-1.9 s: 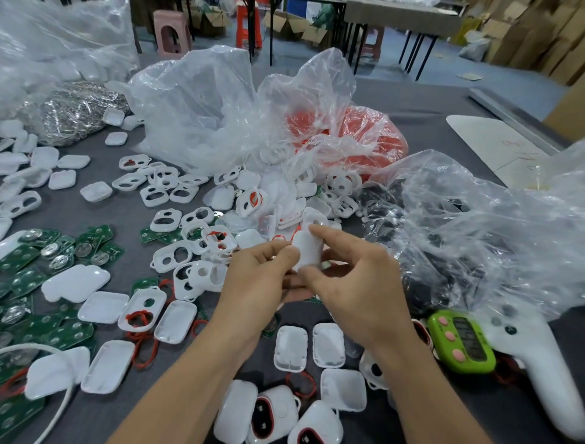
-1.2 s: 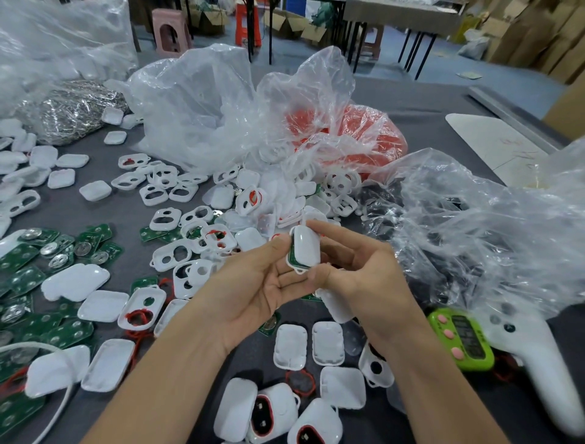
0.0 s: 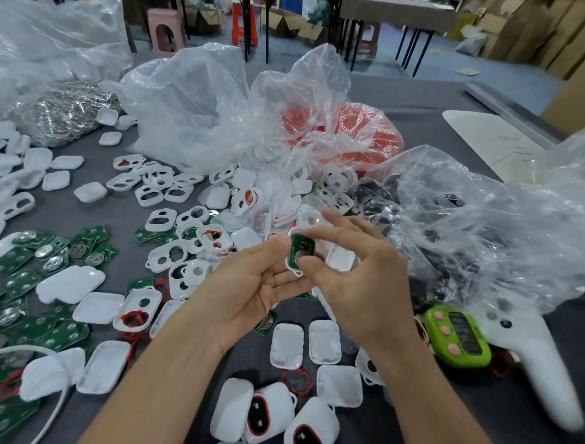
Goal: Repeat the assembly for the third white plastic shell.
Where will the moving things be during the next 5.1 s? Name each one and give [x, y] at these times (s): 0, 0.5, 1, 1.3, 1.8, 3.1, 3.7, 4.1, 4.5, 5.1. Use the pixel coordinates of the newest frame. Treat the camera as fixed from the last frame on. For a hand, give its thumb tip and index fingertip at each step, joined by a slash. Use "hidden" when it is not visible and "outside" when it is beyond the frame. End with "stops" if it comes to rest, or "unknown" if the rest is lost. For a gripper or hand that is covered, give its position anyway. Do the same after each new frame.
white plastic front shell with black window: [297, 256] [300, 255] [308, 268] [309, 265] [307, 263] [276, 255] [284, 259] [295, 262] [305, 266] [308, 265]
white plastic back cover: [340, 258] [340, 260] hidden hidden hidden [339, 246] [316, 248] [308, 260] stops
green circuit board: [301, 251] [327, 242] [310, 261] [310, 261] [308, 260] [277, 252] [285, 257] [292, 258] hidden hidden
left hand: [291, 237]/[313, 237] [291, 239]/[316, 248] [303, 248]/[327, 257] [303, 245]/[326, 254] [307, 266]/[326, 253] [275, 245]/[294, 240] [286, 252]/[299, 243] [271, 227]/[313, 240] [302, 268]/[321, 245] [313, 265]/[327, 246]
right hand: [301, 259]/[304, 228] [332, 241]/[340, 237] [317, 249]/[319, 251] [311, 248]/[317, 240] [308, 242]/[314, 236] [350, 240]/[344, 237] [321, 248]/[316, 238] [313, 256]/[306, 240] [313, 259]/[316, 235] [308, 259]/[315, 245]

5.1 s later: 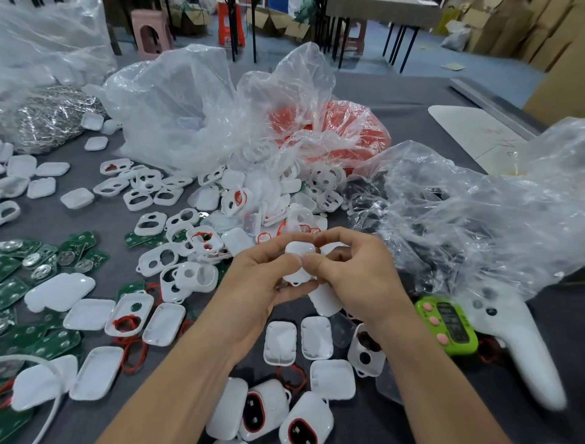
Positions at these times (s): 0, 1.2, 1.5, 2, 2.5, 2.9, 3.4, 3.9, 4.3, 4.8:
white plastic front shell with black window: [299, 263] [293, 250] [293, 247] [290, 242] [304, 243] [292, 247] [295, 252] [297, 248] [283, 258] [290, 246]
white plastic back cover: [299, 260] [292, 246] [292, 242] [290, 238] hidden hidden hidden [297, 252] [284, 261] hidden
left hand: [304, 262]/[317, 243] [296, 254]/[303, 228] [299, 247]/[299, 220] [288, 254]/[292, 219] [302, 255]/[281, 202] [297, 255]/[293, 228] [305, 264]/[304, 237] [305, 262]/[296, 248] [302, 262]/[294, 259] [289, 249]/[292, 218]
right hand: [299, 256]/[306, 242] [299, 261]/[291, 260] [298, 258]/[293, 254] [299, 252]/[289, 247] [305, 249]/[289, 239] [297, 267]/[297, 250] [305, 269]/[301, 251] [315, 249]/[311, 236] [304, 262]/[302, 252] [292, 255]/[292, 252]

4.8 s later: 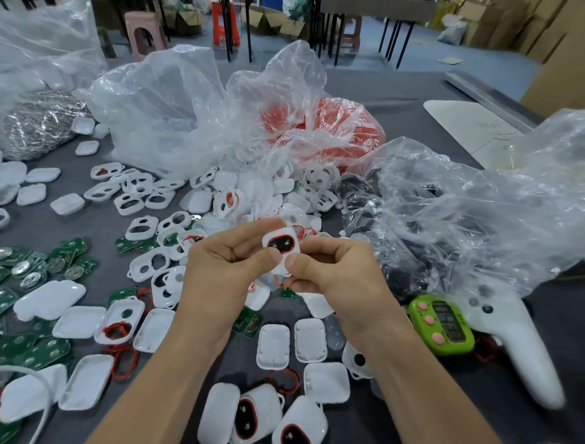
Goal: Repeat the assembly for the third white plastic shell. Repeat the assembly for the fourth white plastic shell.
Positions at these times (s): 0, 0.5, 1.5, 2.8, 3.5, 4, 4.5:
white plastic front shell with black window: [282, 248] [289, 260] [287, 250] outside stops
white plastic front shell with cutouts: hidden hidden hidden hidden [191, 233] [230, 258] [243, 252]
left hand: [279, 251]/[282, 220] [285, 258]/[298, 232] [283, 261]/[298, 227] [221, 285]/[205, 234] [164, 263]/[151, 198] [210, 258]/[228, 232] [248, 278]/[248, 229]
right hand: [283, 258]/[283, 254] [285, 256]/[282, 257] [282, 272]/[281, 254] [284, 304]/[276, 274] [209, 264]/[202, 259] [238, 271]/[229, 247] [240, 253]/[229, 246]

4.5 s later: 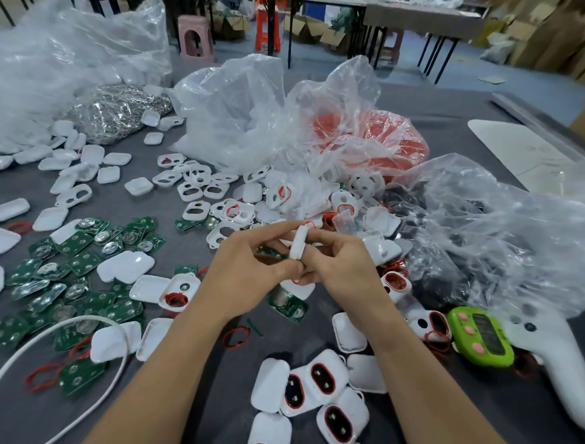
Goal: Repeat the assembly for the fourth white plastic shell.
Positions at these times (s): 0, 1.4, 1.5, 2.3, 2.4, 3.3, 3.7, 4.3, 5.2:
white plastic front shell with cutouts: [298, 243] [296, 252] [300, 258] [271, 242] [275, 240] [298, 240] [290, 240] [304, 247] [306, 250]
red oval ring: hidden hidden hidden [308, 249] [312, 250] [311, 237] [310, 237] [307, 243] [308, 245]
left hand: [300, 267]/[308, 222] [286, 238]/[293, 212] [295, 244]/[300, 238] [272, 234]/[277, 233] [273, 229]/[283, 237] [303, 237]/[320, 246] [299, 238]/[306, 223] [309, 255]/[306, 228] [309, 254]/[312, 229]
right hand: [294, 244]/[285, 236] [310, 251]/[306, 261] [309, 247]/[304, 256] [316, 241]/[308, 243] [320, 240]/[313, 241] [320, 240]/[311, 232] [316, 228]/[310, 230] [318, 232]/[314, 241] [320, 233]/[314, 238]

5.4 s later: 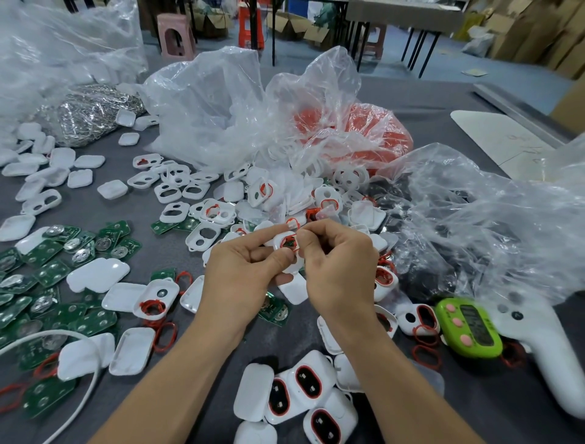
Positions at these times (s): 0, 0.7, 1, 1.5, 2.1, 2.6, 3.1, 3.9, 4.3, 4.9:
white plastic front shell with cutouts: [288, 249] [280, 249] [288, 264] [290, 267] [288, 262] [286, 265] [287, 274] [286, 269] [287, 269] [288, 274]
red oval ring: [290, 244] [283, 247] [288, 255] [288, 257] [287, 251] [284, 254] [282, 262] [283, 258] [285, 259] [286, 268]
left hand: [292, 252]/[294, 227] [287, 260]/[294, 231] [290, 274]/[296, 242] [289, 271]/[298, 246] [285, 261]/[293, 242] [290, 268]/[296, 241] [289, 279]/[300, 255] [290, 273]/[301, 247] [293, 277]/[299, 248] [286, 287]/[298, 255]
right hand: [302, 229]/[295, 235] [292, 240]/[290, 241] [293, 257]/[298, 245] [293, 258]/[300, 251] [295, 257]/[297, 249] [293, 253]/[289, 255] [293, 263]/[287, 263] [293, 258]/[287, 254] [289, 267]/[292, 251] [284, 279]/[296, 262]

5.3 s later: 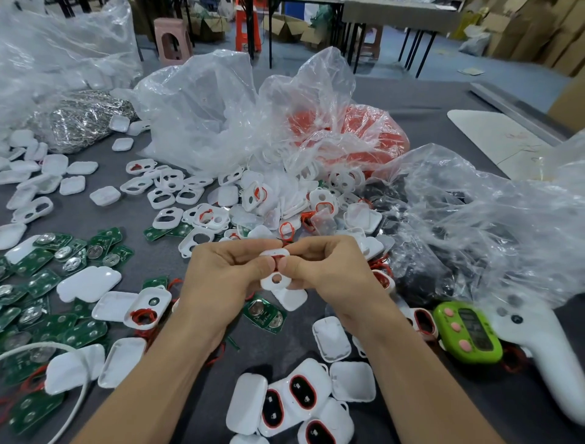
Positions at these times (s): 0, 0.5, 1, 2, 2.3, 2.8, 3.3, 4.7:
white plastic front shell with cutouts: [275, 269] [276, 246] [262, 246] [281, 258] [279, 259] [281, 260] [297, 272] [294, 260]
red oval ring: [276, 262] [267, 251] [258, 239] [279, 250] [277, 250] [279, 250] [294, 262] hidden
clear plastic bag of black parts: [469, 226] [469, 226] [469, 226] [491, 234] [495, 230] [495, 228] [491, 223] [491, 223]
left hand: [270, 261]/[279, 247] [274, 245]/[280, 224] [253, 233]/[269, 222] [273, 248]/[289, 233] [273, 249]/[289, 234] [274, 248]/[291, 234] [290, 261]/[307, 243] [293, 272]/[300, 235]
right hand: [276, 262]/[274, 258] [280, 266]/[273, 249] [376, 219]/[367, 214] [465, 229]/[455, 229] [429, 239]/[410, 201] [438, 228]/[426, 221] [333, 221]/[338, 217] [306, 256]/[301, 250]

